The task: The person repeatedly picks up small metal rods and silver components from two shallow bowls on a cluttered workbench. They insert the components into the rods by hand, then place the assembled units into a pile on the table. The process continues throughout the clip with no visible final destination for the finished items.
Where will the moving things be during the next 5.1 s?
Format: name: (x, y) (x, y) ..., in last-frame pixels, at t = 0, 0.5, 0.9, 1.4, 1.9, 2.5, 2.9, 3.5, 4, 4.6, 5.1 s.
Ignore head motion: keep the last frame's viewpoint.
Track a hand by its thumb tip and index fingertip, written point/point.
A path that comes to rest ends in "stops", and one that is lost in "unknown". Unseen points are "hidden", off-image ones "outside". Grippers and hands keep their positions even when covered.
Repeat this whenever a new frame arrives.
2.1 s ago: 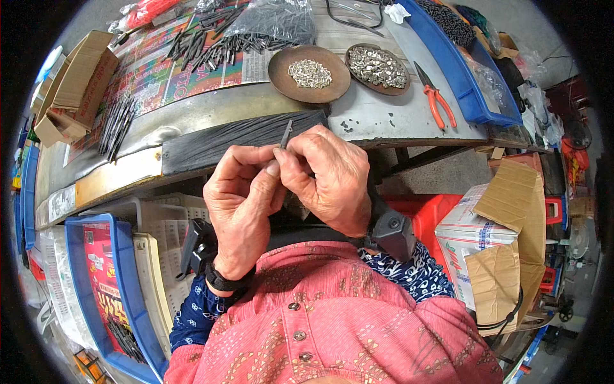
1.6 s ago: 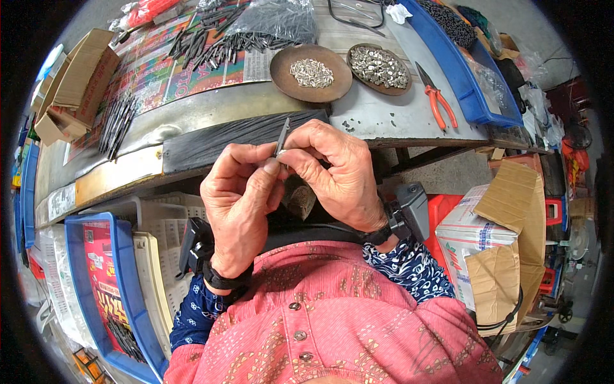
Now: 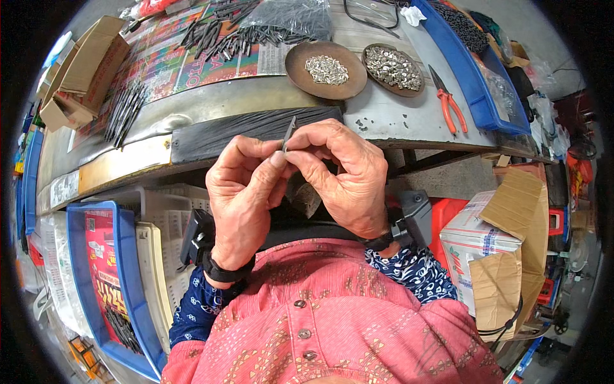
black rod assembly with silver fitting: (289, 135) (289, 134) (286, 133) (289, 135) (289, 137) (290, 144) (297, 150) (297, 148) (300, 150) (301, 151) (296, 145)
left hand: (279, 157)/(277, 151) (277, 158)/(278, 148) (275, 158)/(276, 147) (277, 158)/(277, 144) (279, 161)/(279, 143) (279, 167)/(274, 146) (279, 174)/(273, 163) (276, 171)/(275, 163) (279, 174)/(279, 161) (281, 175)/(280, 161) (278, 172)/(279, 151)
right hand: (293, 154)/(295, 141) (290, 153)/(297, 139) (284, 152)/(297, 143) (276, 148)/(296, 108) (285, 138)/(309, 93) (289, 161)/(292, 149) (292, 165)/(290, 154) (293, 160)/(287, 151) (295, 160)/(288, 156) (296, 161)/(291, 159) (292, 161)/(287, 143)

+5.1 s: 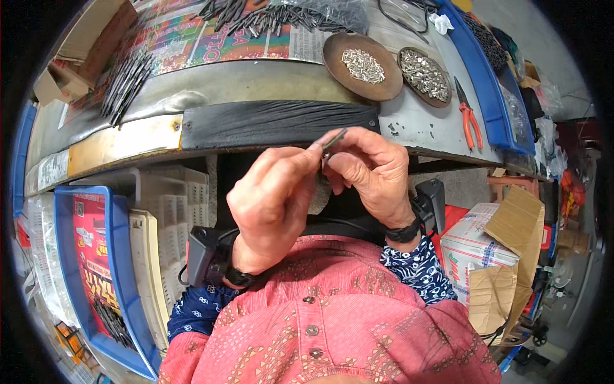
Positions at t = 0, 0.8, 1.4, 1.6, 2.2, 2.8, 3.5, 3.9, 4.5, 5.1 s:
black rod assembly with silver fitting: (332, 143) (342, 149) (332, 145) (335, 140) (326, 132) (286, 127) (299, 97) (250, 114) (251, 90) (128, 74)
left hand: (306, 170)/(315, 148) (312, 175)/(322, 157) (310, 176)/(317, 158) (312, 175)/(317, 161) (306, 167)/(309, 155) (262, 151)/(269, 141) (267, 124)/(281, 113) (230, 134)/(238, 126) (228, 105)/(231, 101) (121, 79)/(119, 78)
right hand: (326, 160)/(320, 139) (319, 175)/(343, 96) (320, 164)/(333, 158) (315, 154)/(331, 160) (310, 147)/(328, 152) (325, 132)/(348, 139) (330, 122)/(347, 131) (324, 129)/(345, 135) (334, 134)/(350, 139) (352, 123)/(368, 126)

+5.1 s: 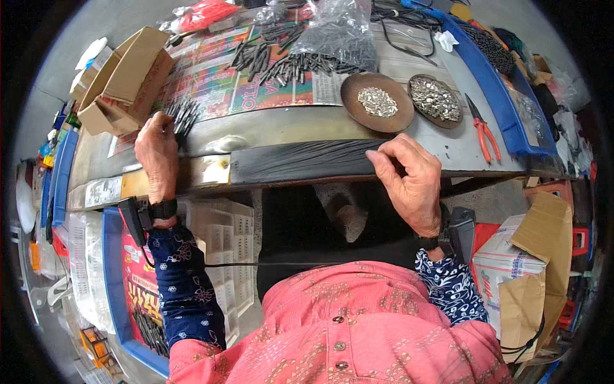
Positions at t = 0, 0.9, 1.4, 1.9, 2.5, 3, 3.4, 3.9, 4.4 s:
long black rod: hidden hidden hidden hidden hidden (273, 92) (318, 170) (346, 187) (341, 184)
small silver pin: hidden hidden hidden hidden hidden hidden (365, 157) (353, 165) (349, 172)
left hand: (169, 121)/(168, 120) (204, 124)/(203, 122) (234, 92)/(232, 89) (248, 74)/(243, 71) (238, 84)/(232, 81) (265, 102)/(268, 99) (323, 155)/(319, 140) (349, 190)/(348, 173) (346, 192)/(341, 175)
right hand: (370, 155)/(384, 156) (369, 134)/(375, 114) (373, 132)/(377, 124) (377, 131)/(381, 127) (380, 131)/(387, 127) (377, 144)/(385, 138) (372, 158)/(374, 149) (358, 171)/(359, 161) (356, 176)/(359, 167)

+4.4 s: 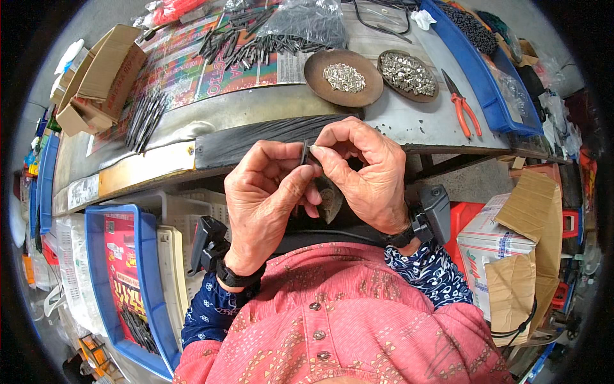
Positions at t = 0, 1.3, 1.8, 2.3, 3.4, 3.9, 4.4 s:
long black rod: (303, 161) (305, 156) (303, 155) (302, 157) (303, 161) (301, 154) (288, 155)
left hand: (308, 169)/(303, 152) (308, 166)/(303, 154) (303, 162)/(299, 153) (304, 168)/(301, 157) (302, 171)/(300, 160) (299, 159)/(297, 157) (272, 156)/(267, 165)
right hand: (318, 152)/(320, 143) (314, 148)/(317, 144) (311, 146)/(317, 142) (313, 153)/(317, 146) (309, 152)/(311, 145) (306, 150)/(304, 146) (280, 65)/(278, 62)

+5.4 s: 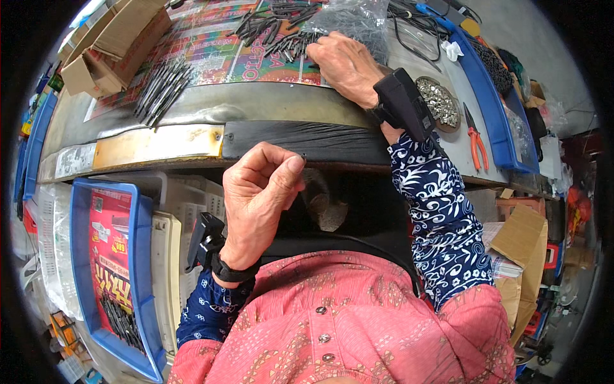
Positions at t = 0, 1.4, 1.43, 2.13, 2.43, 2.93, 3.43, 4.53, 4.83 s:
long black rod: (304, 157) (333, 167) (334, 167) (334, 169) (337, 174) (347, 157) (347, 110) (360, 117) (361, 117)
short black rod piece: hidden (344, 153) (345, 153) (343, 158) (343, 165) (353, 147) (350, 102) (365, 112) (365, 114)
orange-handled pliers: (474, 135) (474, 135) (474, 135) (474, 135) (474, 135) (474, 135) (471, 133) (464, 102) (427, 117)
left hand: (297, 159)/(297, 166) (326, 171)/(325, 175) (327, 172)/(326, 176) (328, 174)/(328, 179) (333, 179)/(331, 186) (340, 162)/(339, 163) (341, 119)/(344, 115) (353, 126)/(353, 126) (352, 124)/(353, 125)
right hand: (322, 58)/(319, 56) (352, 141)/(346, 133) (353, 142)/(347, 133) (350, 150)/(344, 142) (351, 159)/(348, 152) (422, 137)/(425, 126) (465, 141)/(479, 135) (458, 140)/(456, 118) (426, 141)/(430, 126)

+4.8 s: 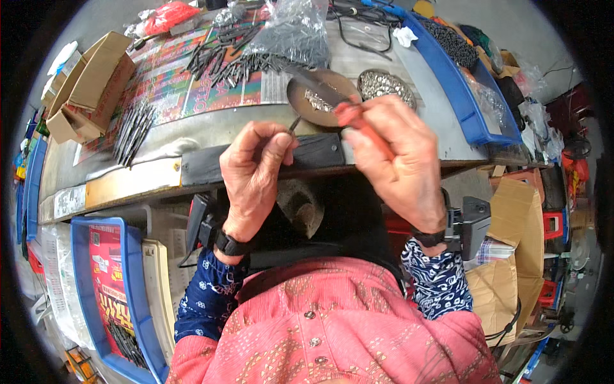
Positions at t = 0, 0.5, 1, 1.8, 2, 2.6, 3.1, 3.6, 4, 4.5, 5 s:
long black rod: (293, 127) (282, 137) (300, 151) (309, 155) (311, 155) (316, 163) (315, 166) (309, 159) (306, 160) (307, 168) (305, 163)
short black rod piece: (296, 122) (285, 128) (305, 142) (314, 143) (316, 143) (322, 151) (324, 156) (315, 147) (310, 147) (314, 156) (311, 151)
orange-handled pliers: (345, 110) (437, 113) stops
small silver screw cap: hidden hidden hidden hidden (336, 153) (313, 174) (312, 177) (308, 173) stops
left hand: (284, 135)/(288, 136) (273, 147)/(279, 143) (293, 164)/(292, 151) (298, 171)/(302, 157) (301, 172)/(304, 159) (304, 181)/(308, 167) (297, 182)/(302, 174) (297, 175)/(301, 164) (294, 180)/(297, 167) (294, 183)/(298, 174) (291, 180)/(296, 169)
right hand: (355, 134)/(357, 118) (432, 119)/(443, 121) (401, 119)/(409, 105) (370, 134)/(370, 128) (344, 156)/(344, 149) (317, 176)/(322, 165) (316, 172)/(336, 151) (314, 174)/(324, 156) (306, 178)/(316, 164) (313, 179)/(332, 155) (307, 177)/(315, 164)

